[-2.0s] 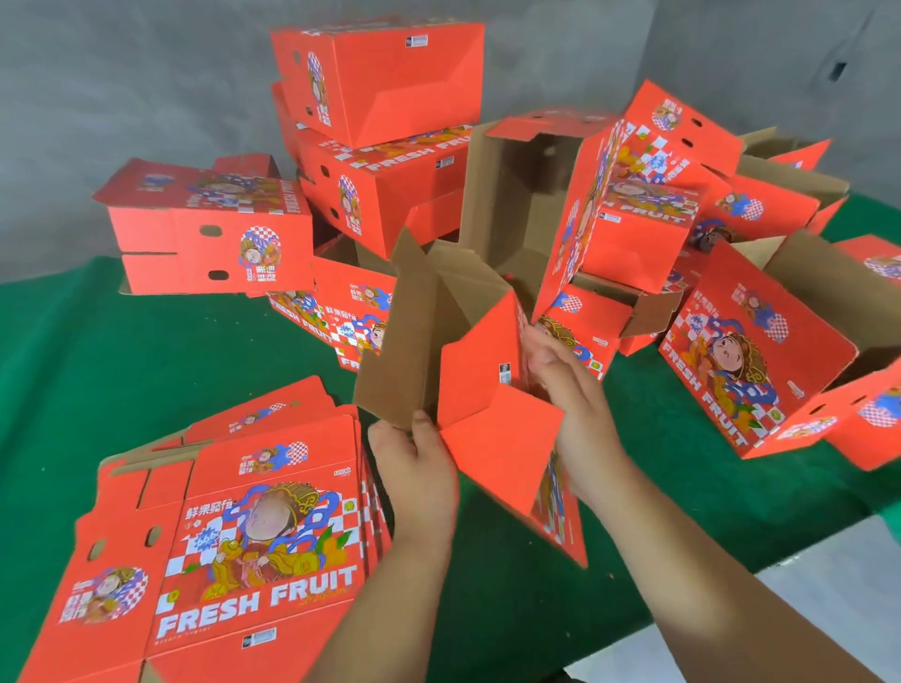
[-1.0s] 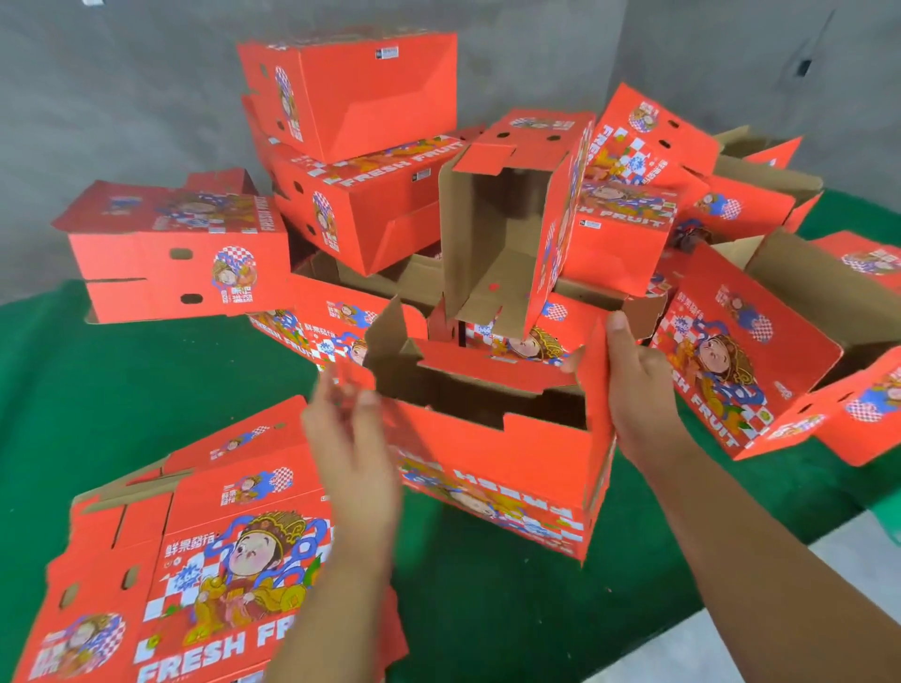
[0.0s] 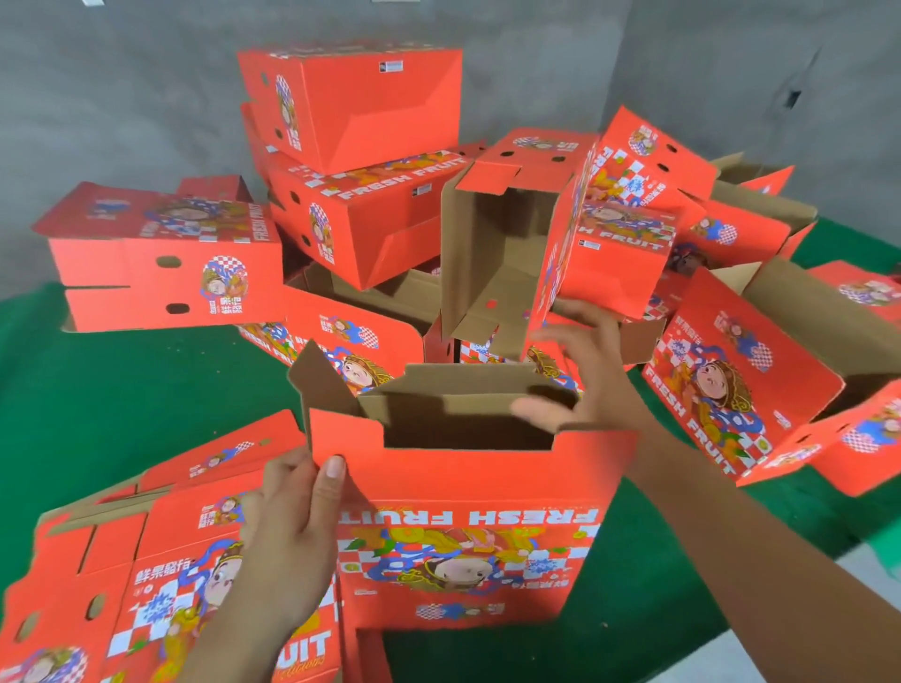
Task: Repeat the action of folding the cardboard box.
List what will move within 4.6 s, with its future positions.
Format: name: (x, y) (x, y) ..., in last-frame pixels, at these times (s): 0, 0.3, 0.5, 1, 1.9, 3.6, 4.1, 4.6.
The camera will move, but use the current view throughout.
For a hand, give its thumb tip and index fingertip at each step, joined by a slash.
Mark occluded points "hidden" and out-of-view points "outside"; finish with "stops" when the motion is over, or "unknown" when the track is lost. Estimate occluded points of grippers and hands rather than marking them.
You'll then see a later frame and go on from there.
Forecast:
red fresh fruit cardboard box: (462, 493) (462, 491) (458, 478) (442, 468) (446, 473) (466, 502) (423, 443) (327, 329)
left hand: (341, 454)/(357, 474) (334, 463)/(359, 488) (341, 462)/(348, 497) (350, 441)/(337, 465) (352, 443)/(288, 382) (431, 449)/(368, 406) (227, 417)/(264, 406) (167, 390)/(179, 344)
right hand: (511, 401)/(520, 354) (519, 416)/(525, 409) (533, 408)/(530, 329) (600, 393)/(570, 333) (488, 406)/(520, 335) (473, 463)/(502, 380) (499, 347)/(501, 317) (479, 311)/(499, 237)

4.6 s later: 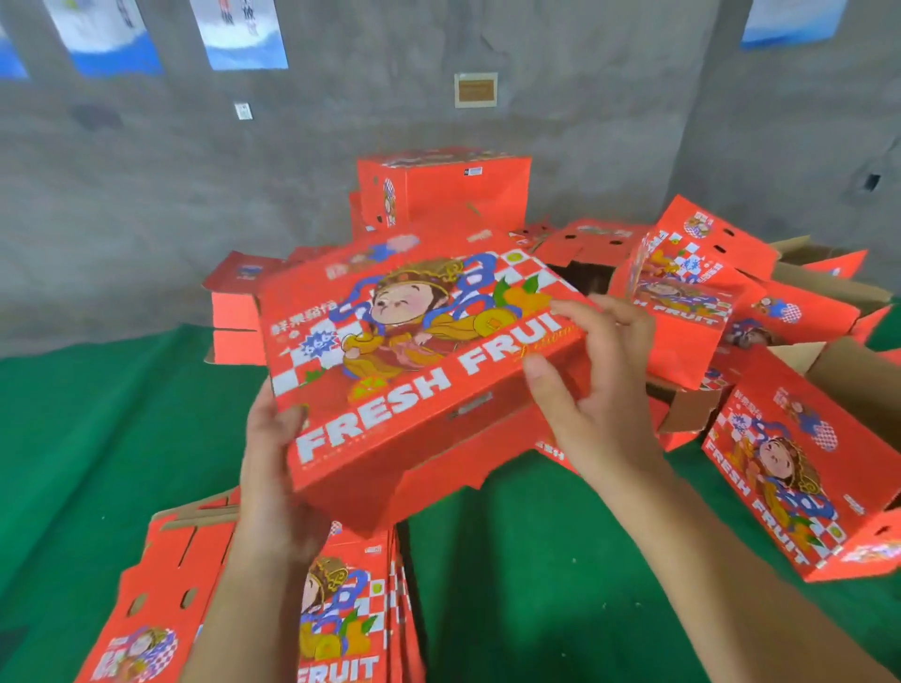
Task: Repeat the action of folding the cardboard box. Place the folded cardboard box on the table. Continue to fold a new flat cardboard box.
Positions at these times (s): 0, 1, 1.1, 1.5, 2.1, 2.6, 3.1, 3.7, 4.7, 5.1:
red fresh fruit cardboard box: (422, 366) (672, 193) (740, 274) stops
red fresh fruit cardboard box: (211, 599) (211, 599) (211, 599) (211, 599) (211, 599) (259, 652) (308, 633) (304, 624) (412, 492) (516, 475)
left hand: (307, 402)/(310, 372) (643, 237)/(640, 218) (653, 248)/(652, 236) (562, 335)/(568, 328) (361, 527)/(363, 517) (212, 678)/outside (159, 655)/(121, 671) (172, 675)/outside (200, 504)/(259, 500) (356, 442)/(401, 444)
right hand: (533, 361)/(552, 308) (679, 246)/(744, 179) (649, 264)/(682, 200) (570, 355)/(559, 304) (372, 563)/(386, 513) (385, 646)/(402, 609) (396, 601)/(413, 591) (389, 609)/(401, 596) (562, 445)/(526, 463) (644, 412)/(623, 438)

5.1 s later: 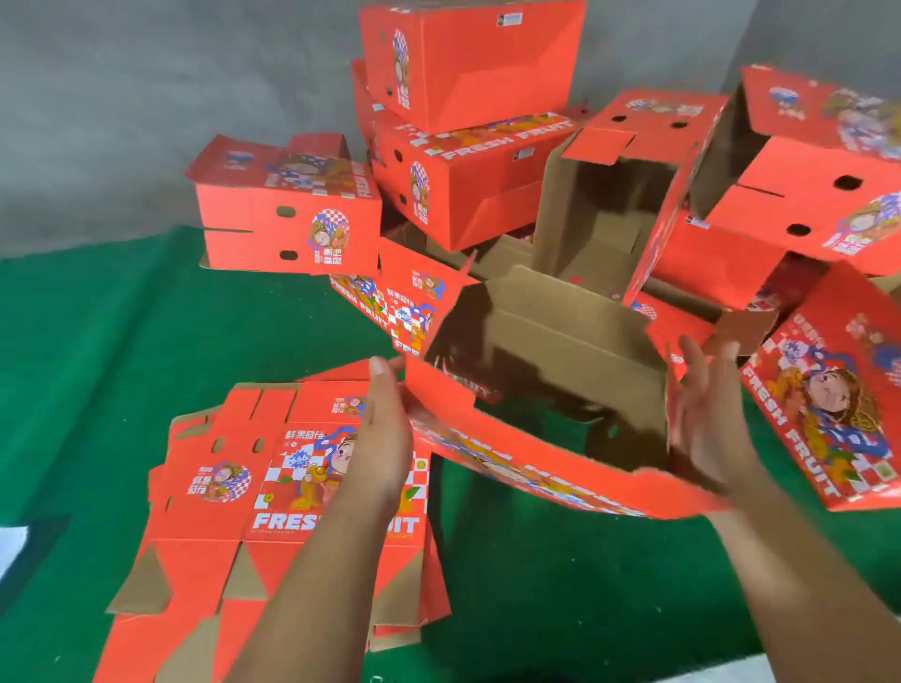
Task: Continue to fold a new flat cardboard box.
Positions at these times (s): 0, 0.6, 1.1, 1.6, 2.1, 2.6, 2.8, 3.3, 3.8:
red fresh fruit cardboard box: (549, 401) (761, 377) (743, 361) (726, 345) (799, 324) (737, 345) (720, 345) (763, 320) (745, 341)
left hand: (373, 362)/(422, 364) (458, 410)/(460, 379) (485, 366)/(471, 346) (518, 367)/(463, 338) (509, 412)/(517, 388) (554, 353)/(530, 299) (551, 354)/(532, 294) (539, 352)/(523, 288) (573, 343)/(548, 354)
right hand: (711, 338)/(683, 367) (656, 356)/(654, 291) (772, 302)/(741, 293) (758, 298)/(748, 272) (610, 398)/(623, 322) (620, 391)/(627, 322) (668, 380)/(727, 303) (635, 389)/(626, 359) (706, 316)/(684, 297)

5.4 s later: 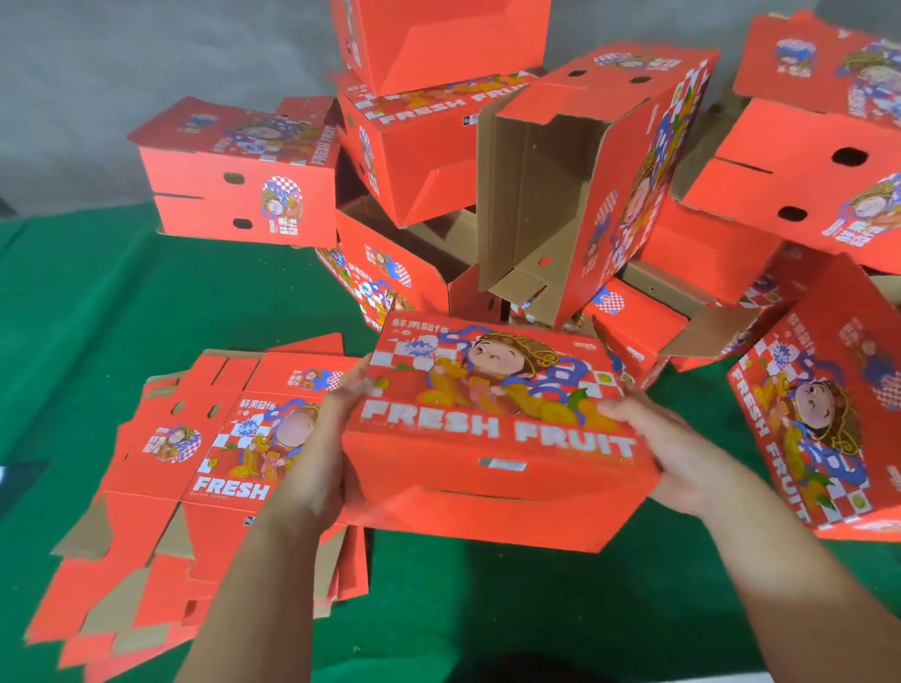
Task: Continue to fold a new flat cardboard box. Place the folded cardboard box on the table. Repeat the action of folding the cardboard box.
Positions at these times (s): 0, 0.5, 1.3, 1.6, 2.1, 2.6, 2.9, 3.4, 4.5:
red fresh fruit cardboard box: (500, 430) (478, 451) (529, 461) (586, 460) (661, 393) (751, 405) (780, 414) (799, 407) (799, 407)
red fresh fruit cardboard box: (218, 472) (218, 472) (218, 472) (218, 472) (218, 472) (218, 472) (218, 472) (218, 472) (253, 473)
left hand: (384, 386)/(403, 364) (314, 415)/(370, 415) (443, 403)/(434, 391) (491, 395)/(482, 373) (610, 378)/(588, 372) (799, 451)/(745, 446) (812, 464)/(796, 467) (641, 408)/(644, 402) (289, 550)/(285, 529)
right hand: (587, 413)/(577, 389) (574, 493)/(575, 448) (632, 423)/(611, 412) (683, 432)/(680, 420) (712, 519)/(779, 470) (809, 516)/(856, 503) (691, 511)/(699, 478) (642, 411)/(642, 380) (334, 517)/(341, 510)

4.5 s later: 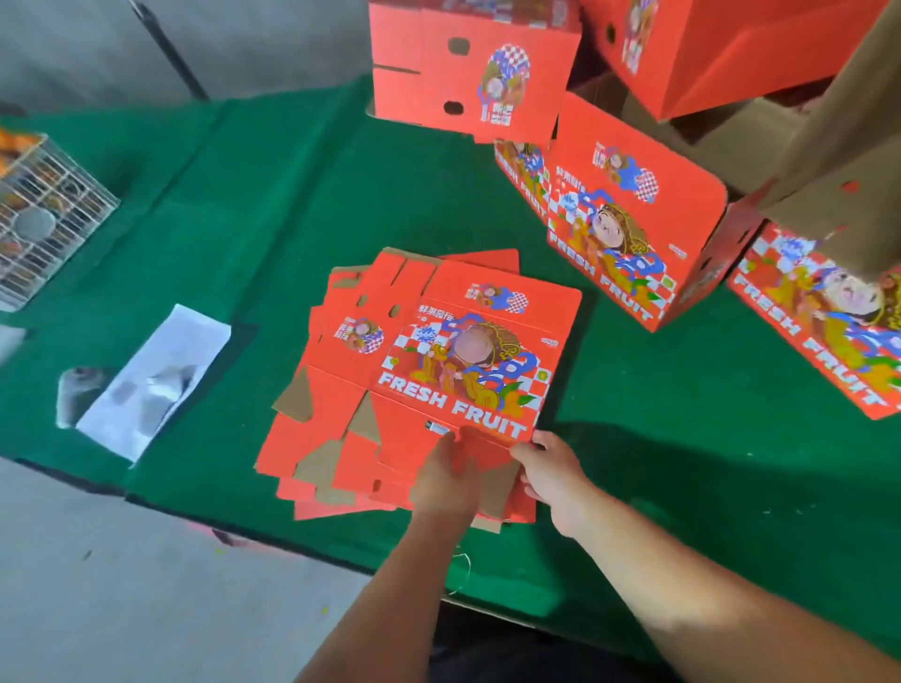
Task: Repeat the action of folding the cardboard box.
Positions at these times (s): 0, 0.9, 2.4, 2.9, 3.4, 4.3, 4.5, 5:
red fresh fruit cardboard box: (436, 380) (365, 350) (651, 326) (815, 417) (783, 373) (777, 372) (772, 360) (754, 355)
left hand: (469, 462)/(462, 441) (331, 376)/(324, 384) (436, 291)/(442, 299) (674, 358)/(616, 285) (629, 310)/(532, 258) (658, 341)/(643, 285) (640, 286)/(649, 209) (646, 270)/(640, 197)
right hand: (514, 444)/(518, 438) (518, 410)/(532, 406) outside unknown

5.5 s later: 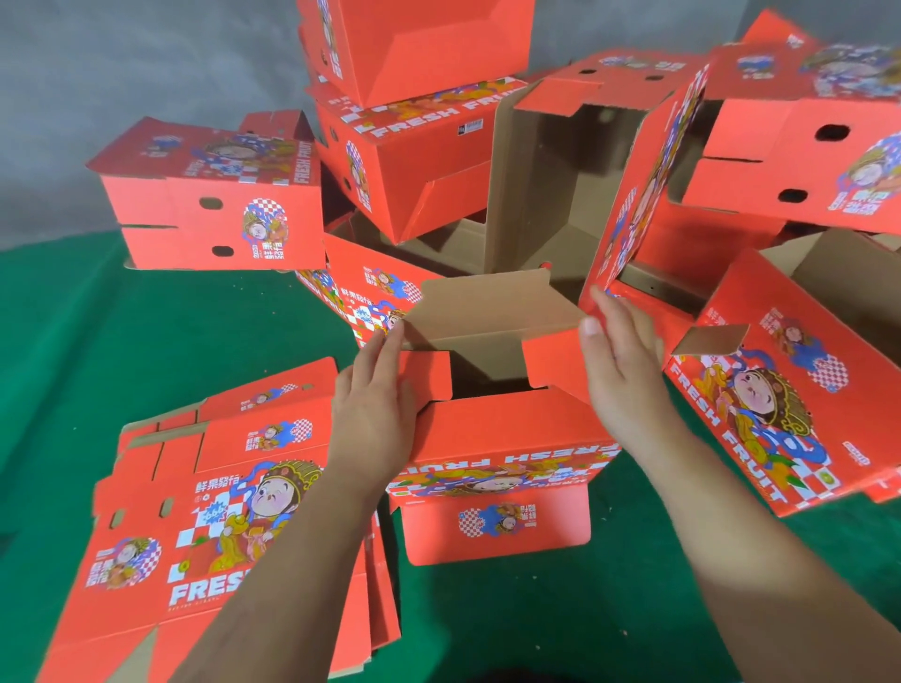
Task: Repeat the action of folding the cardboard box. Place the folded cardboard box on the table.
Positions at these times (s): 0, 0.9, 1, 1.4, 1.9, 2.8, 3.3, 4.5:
red fresh fruit cardboard box: (493, 423) (515, 474) (524, 492) (489, 481) (507, 465) (719, 112) (807, 56) hidden
left hand: (401, 380)/(398, 329) (389, 426)/(397, 416) (365, 441)/(431, 450) (388, 552)/(366, 514) (396, 588)/(331, 533) (678, 231)/(648, 187) (716, 202)/(715, 192) (207, 620)/(174, 579)
right hand: (588, 321)/(580, 302) (626, 366)/(605, 395) (650, 386)/(609, 422) (645, 581)/(603, 511) (637, 600)/(709, 546) (695, 250)/(761, 137) (708, 209)/(803, 121) (308, 567)/(353, 508)

